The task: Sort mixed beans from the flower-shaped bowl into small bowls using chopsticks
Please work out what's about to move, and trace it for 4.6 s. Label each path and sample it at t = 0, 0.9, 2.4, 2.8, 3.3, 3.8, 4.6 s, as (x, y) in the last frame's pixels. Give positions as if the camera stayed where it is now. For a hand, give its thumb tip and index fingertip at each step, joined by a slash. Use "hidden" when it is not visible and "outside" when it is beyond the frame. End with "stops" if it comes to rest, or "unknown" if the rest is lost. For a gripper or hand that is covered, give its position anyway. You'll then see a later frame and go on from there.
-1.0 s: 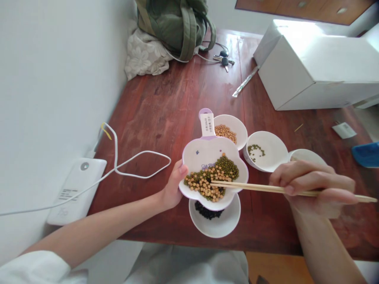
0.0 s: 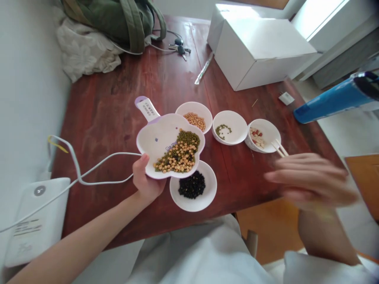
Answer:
flower-shaped bowl of mixed beans: (171, 145) (172, 146) (154, 138) (169, 145) (173, 148) (177, 155) (177, 153)
pair of wooden chopsticks: (285, 156) (275, 173) (237, 175) (276, 183) (261, 166) (250, 148) (227, 135)
small white bowl of black beans: (193, 185) (233, 165) (239, 152) (239, 152) (230, 143) (219, 135) (183, 120)
small white bowl of soybeans: (194, 118) (194, 118) (196, 160) (196, 177) stops
small white bowl of green mung beans: (230, 128) (230, 128) (230, 128) (230, 128) (226, 115) (225, 108) (223, 108)
left hand: (146, 150)/(160, 138) (151, 151)/(163, 136) (128, 152)/(145, 136) (140, 152)/(155, 136) (144, 152)/(159, 138) (147, 155)/(160, 158) (149, 158)/(161, 148)
right hand: (272, 186)/(264, 165) (247, 182)/(250, 184) (210, 177)/(206, 179) (237, 170)/(245, 146) (228, 163)/(228, 145) (227, 151)/(217, 141) (202, 138)/(188, 125)

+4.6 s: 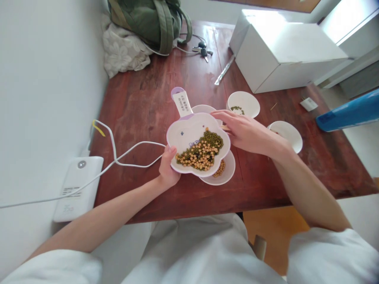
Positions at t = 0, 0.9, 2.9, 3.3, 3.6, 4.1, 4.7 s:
flower-shaped bowl of mixed beans: (198, 144) (198, 139) (207, 150) stops
pair of wooden chopsticks: (247, 132) (293, 157) (252, 154) (251, 154) (252, 156) (252, 156) (250, 151)
left hand: (174, 145)/(182, 138) (178, 143)/(185, 135) (185, 143)/(200, 141) (185, 144)/(198, 144) (185, 144)/(194, 147) (187, 144)/(194, 144) (187, 144)/(195, 143)
right hand: (221, 132)/(209, 120) (263, 157)/(247, 165) (300, 131)/(263, 155) (288, 128)/(257, 155) (298, 135)/(257, 156) (288, 140)/(254, 155) (289, 130)/(252, 150)

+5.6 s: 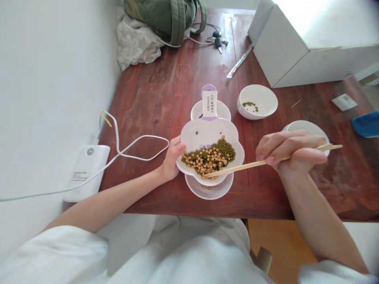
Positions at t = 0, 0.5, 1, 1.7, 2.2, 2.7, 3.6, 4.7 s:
flower-shaped bowl of mixed beans: (211, 150) (211, 150) (208, 152) (205, 155) (206, 155) (206, 154) (206, 148) (209, 150)
pair of wooden chopsticks: (271, 161) (268, 159) (260, 162) (253, 160) (254, 162) (266, 156) (288, 134) (288, 125)
left hand: (187, 140)/(195, 141) (186, 141)/(186, 151) (186, 141)/(191, 149) (178, 144)/(191, 139) (183, 142)/(196, 142) (183, 143)/(198, 142) (185, 141)/(181, 151) (186, 143)/(186, 150)
right hand: (321, 158)/(268, 165) (297, 162)/(264, 163) (283, 177)/(257, 169) (286, 171)/(254, 168) (296, 168)/(259, 166) (328, 149)/(277, 159) (327, 118)/(273, 149) (329, 96)/(285, 140)

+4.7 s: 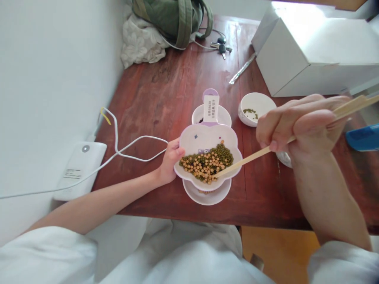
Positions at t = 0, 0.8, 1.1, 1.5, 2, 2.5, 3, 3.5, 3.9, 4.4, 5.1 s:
pair of wooden chopsticks: (290, 138) (265, 146) (260, 144) (264, 140) (265, 142) (264, 143) (262, 141) (258, 141) (260, 142) (259, 142) (266, 138)
right hand: (333, 114)/(285, 151) (273, 161)/(262, 159) (276, 156)/(258, 156) (297, 130)/(265, 148) (286, 143)/(259, 155) (281, 138)/(260, 154) (281, 131)/(258, 151) (284, 130)/(258, 150) (288, 122)/(261, 148) (282, 131)/(258, 150) (295, 120)/(264, 146)

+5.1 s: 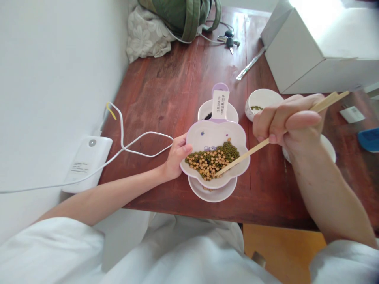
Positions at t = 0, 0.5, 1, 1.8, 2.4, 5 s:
pair of wooden chopsticks: (280, 135) (281, 137) (283, 137) (278, 140) (276, 137) (314, 263)
right hand: (317, 115)/(275, 143) (312, 128)/(274, 148) (328, 114)/(281, 145) (320, 122)/(275, 147) (304, 126)/(270, 147) (260, 237)/(246, 222)

